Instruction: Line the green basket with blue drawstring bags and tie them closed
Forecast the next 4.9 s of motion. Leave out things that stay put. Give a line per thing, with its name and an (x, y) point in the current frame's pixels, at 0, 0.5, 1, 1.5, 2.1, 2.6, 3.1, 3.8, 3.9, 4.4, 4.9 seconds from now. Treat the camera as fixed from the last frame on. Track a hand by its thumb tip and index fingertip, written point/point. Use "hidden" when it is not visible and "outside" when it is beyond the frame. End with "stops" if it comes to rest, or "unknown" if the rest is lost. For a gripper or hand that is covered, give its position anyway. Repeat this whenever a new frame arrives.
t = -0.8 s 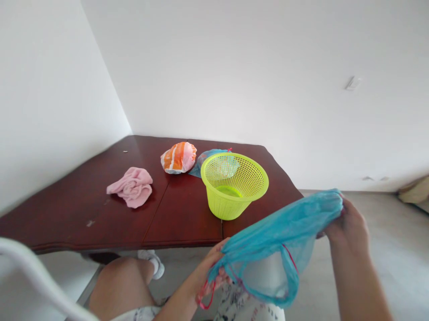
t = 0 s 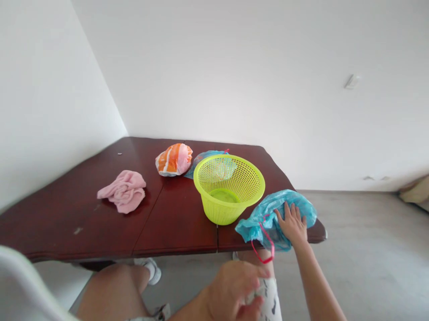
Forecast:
blue drawstring bag: (278, 217) (275, 215) (276, 207) (281, 215) (281, 219) (285, 206) (287, 208) stops
left hand: (258, 313)/(261, 290) (277, 241)/(278, 231) (268, 248)/(262, 224) (267, 241)/(262, 231) (257, 239)/(258, 236) (256, 230)/(255, 215) (270, 254)/(271, 226) (263, 239)/(261, 228) (263, 239)/(261, 228) (264, 239)/(262, 227) (262, 244)/(267, 232)
right hand: (276, 210)/(287, 203) (286, 212)/(282, 207) (280, 205)/(288, 197) (268, 234)/(269, 231) (278, 216)/(280, 208) (285, 203)/(292, 198) (274, 209)/(275, 198) stops

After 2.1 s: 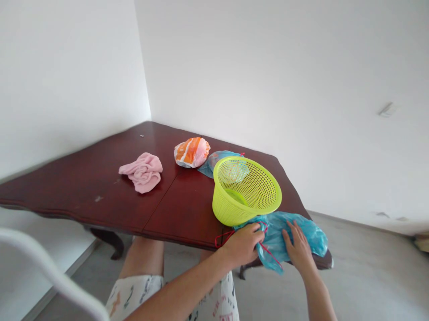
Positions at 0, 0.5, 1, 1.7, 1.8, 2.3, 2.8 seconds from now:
blue drawstring bag: (288, 235) (294, 223) (296, 225) stops
left hand: (261, 249)/(262, 246) (263, 240)/(264, 224) (273, 267)/(277, 239) (267, 250)/(266, 239) (267, 250)/(267, 239) (268, 251)/(268, 238) (266, 255)/(273, 244)
right hand: (284, 231)/(286, 223) (293, 220)/(300, 216) (280, 223)/(283, 211) stops

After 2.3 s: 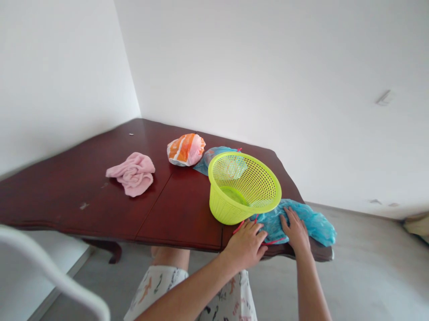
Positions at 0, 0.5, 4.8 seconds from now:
blue drawstring bag: (295, 222) (295, 223) (307, 211)

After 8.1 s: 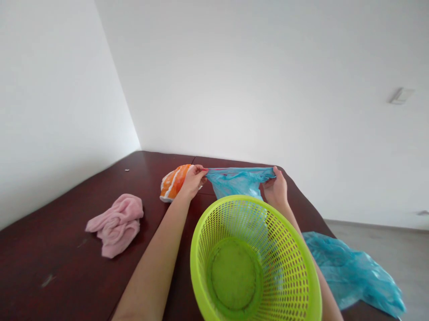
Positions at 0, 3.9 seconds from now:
left hand: (211, 169)/(203, 170) (215, 186)/(213, 186)
right hand: (271, 164)/(274, 173) (249, 182)/(253, 192)

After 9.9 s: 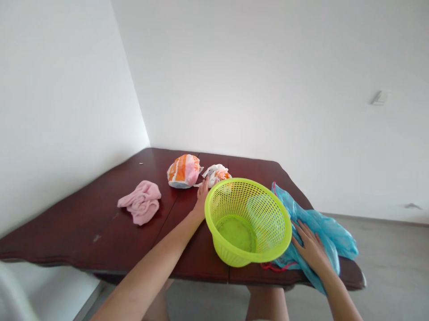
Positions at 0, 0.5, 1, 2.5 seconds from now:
blue drawstring bag: (333, 236) (333, 236) (333, 236) (324, 236)
blue drawstring bag: (298, 227) (288, 231) (283, 227) (283, 227)
green plastic basket: (246, 222) (246, 222) hidden (219, 203)

